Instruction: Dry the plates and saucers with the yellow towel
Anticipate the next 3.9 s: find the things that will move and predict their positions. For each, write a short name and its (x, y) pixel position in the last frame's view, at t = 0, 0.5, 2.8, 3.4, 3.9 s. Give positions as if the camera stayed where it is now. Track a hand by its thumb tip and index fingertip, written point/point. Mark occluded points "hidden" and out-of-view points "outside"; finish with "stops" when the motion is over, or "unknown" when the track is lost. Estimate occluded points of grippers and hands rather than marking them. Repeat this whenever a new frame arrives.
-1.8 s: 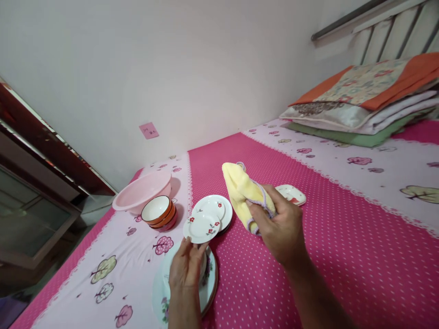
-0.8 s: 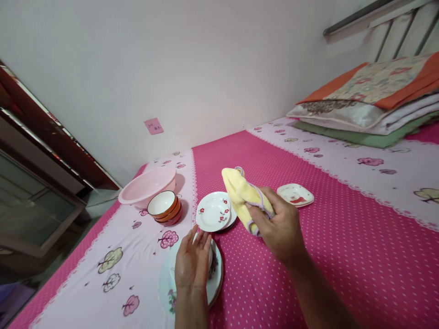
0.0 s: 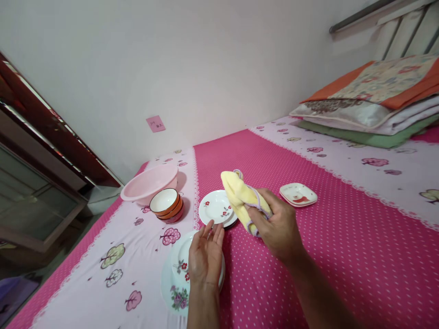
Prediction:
yellow towel with purple trim: (243, 200) (241, 201) outside outside outside
left hand: (205, 228)/(209, 222) (210, 226)/(217, 219) unknown
right hand: (250, 205)/(244, 199) (248, 205)/(242, 200) outside/(297, 312) outside outside

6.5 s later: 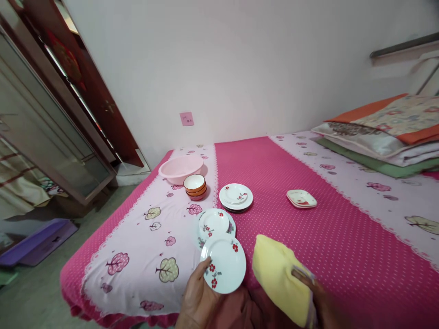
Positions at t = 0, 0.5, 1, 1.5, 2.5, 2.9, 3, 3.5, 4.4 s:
yellow towel with purple trim: (281, 276) (253, 249) (240, 258) (229, 256) (241, 267) (224, 266) (223, 259) (247, 228) (220, 266)
white saucer with red flowers: (223, 263) (234, 264) (232, 268) (232, 260) (233, 247) (245, 253) (250, 256) (238, 253) (235, 244)
left hand: (213, 257)/(217, 246) (213, 248)/(229, 240) (219, 251)/(233, 244) unknown
right hand: (294, 280)/(289, 261) (269, 271)/(260, 244) (254, 287)/(234, 265) (233, 275)/(220, 260) (250, 291)/(236, 274) (225, 281)/(217, 270) (223, 272)/(216, 263) (253, 266)/(244, 234) (223, 288)/(214, 274)

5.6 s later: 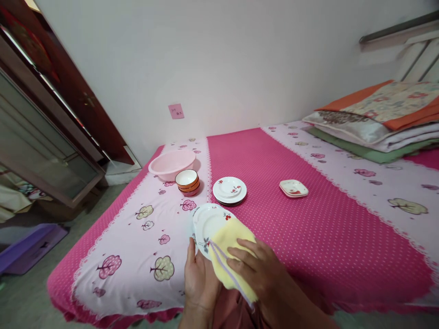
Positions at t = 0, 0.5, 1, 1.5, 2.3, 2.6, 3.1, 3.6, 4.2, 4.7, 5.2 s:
yellow towel with purple trim: (232, 253) (207, 264) (230, 222) (243, 251) (221, 230) (245, 227) (230, 255) (231, 248) (269, 253) (264, 242) (270, 229)
white saucer with red flowers: (219, 234) (227, 239) (224, 246) (215, 233) (234, 256) (224, 240) (223, 238) (221, 241) (238, 235) (235, 238) (231, 239)
left hand: (195, 237)/(211, 229) (189, 255)/(205, 233) (202, 241)/(216, 223) (193, 236)/(209, 222) (217, 246)/(225, 232) (203, 237)/(216, 224) (203, 240)/(219, 234) (206, 240)/(215, 232) (221, 239)/(217, 228) (228, 242)/(217, 225) (222, 246)/(219, 222)
right hand: (242, 273)/(226, 263) (209, 295)/(201, 274) (235, 245)/(222, 229) (256, 270)/(237, 256) (222, 248)/(216, 238) (255, 261)/(241, 232) (235, 280)/(223, 264) (240, 264)/(224, 248) (257, 245)/(250, 232) (255, 240)/(252, 235) (269, 236)/(270, 220)

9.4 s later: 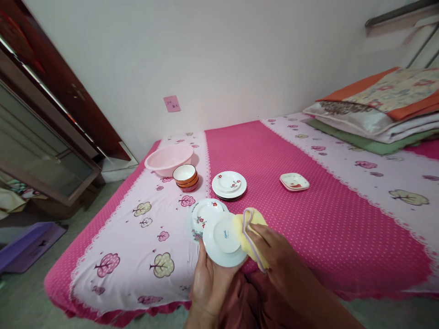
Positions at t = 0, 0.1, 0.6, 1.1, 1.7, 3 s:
yellow towel with purple trim: (250, 235) (252, 241) (233, 268) (232, 229) (254, 247) (271, 269)
white saucer with red flowers: (227, 239) (225, 238) (221, 237) (235, 252) (226, 239) (241, 249)
left hand: (204, 235)/(218, 223) (203, 234)/(217, 222) (202, 238)/(221, 233) (219, 245)/(230, 230) (204, 235)/(220, 224) (216, 243)/(232, 233)
right hand: (266, 251)/(245, 232) (267, 259)/(244, 240) (234, 289)/(225, 273) (238, 246)/(226, 231) (269, 265)/(246, 246) (258, 244)/(252, 245)

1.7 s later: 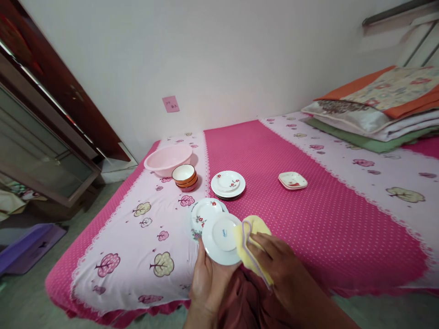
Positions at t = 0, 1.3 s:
yellow towel with purple trim: (252, 245) (269, 266)
white saucer with red flowers: (224, 238) (239, 247)
left hand: (203, 234)/(219, 223) (215, 241)/(230, 231)
right hand: (267, 262)/(244, 245) (256, 242)/(250, 244)

